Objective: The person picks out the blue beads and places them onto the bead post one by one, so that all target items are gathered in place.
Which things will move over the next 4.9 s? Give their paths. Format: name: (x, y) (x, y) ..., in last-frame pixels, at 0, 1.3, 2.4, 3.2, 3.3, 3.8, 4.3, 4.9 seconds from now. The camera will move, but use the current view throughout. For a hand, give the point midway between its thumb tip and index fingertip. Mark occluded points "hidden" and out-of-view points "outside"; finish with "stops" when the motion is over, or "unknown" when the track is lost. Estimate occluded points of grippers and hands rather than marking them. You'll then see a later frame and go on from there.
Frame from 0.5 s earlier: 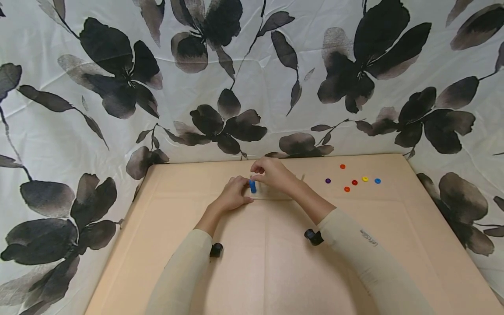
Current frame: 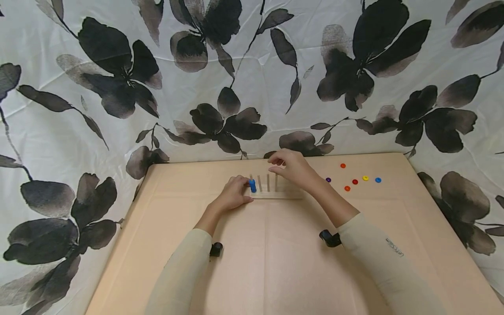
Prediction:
blue bead: (379, 180) (379, 180) (379, 180) (377, 181) (377, 181) (373, 181) (360, 172) (339, 163)
right hand: (268, 167) (357, 163) (377, 177) (377, 182) (377, 182) (372, 182) (359, 173) (338, 164)

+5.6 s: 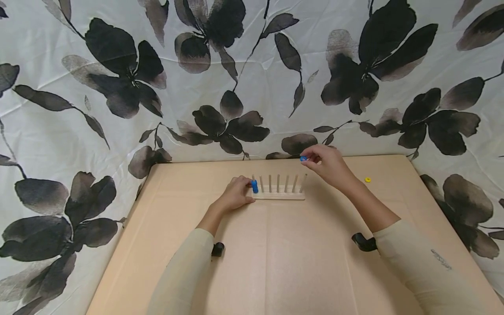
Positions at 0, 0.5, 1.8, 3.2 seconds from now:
blue bead: (303, 158) (281, 163) (251, 177) (253, 183)
right hand: (301, 161) (278, 164) (248, 178) (251, 179)

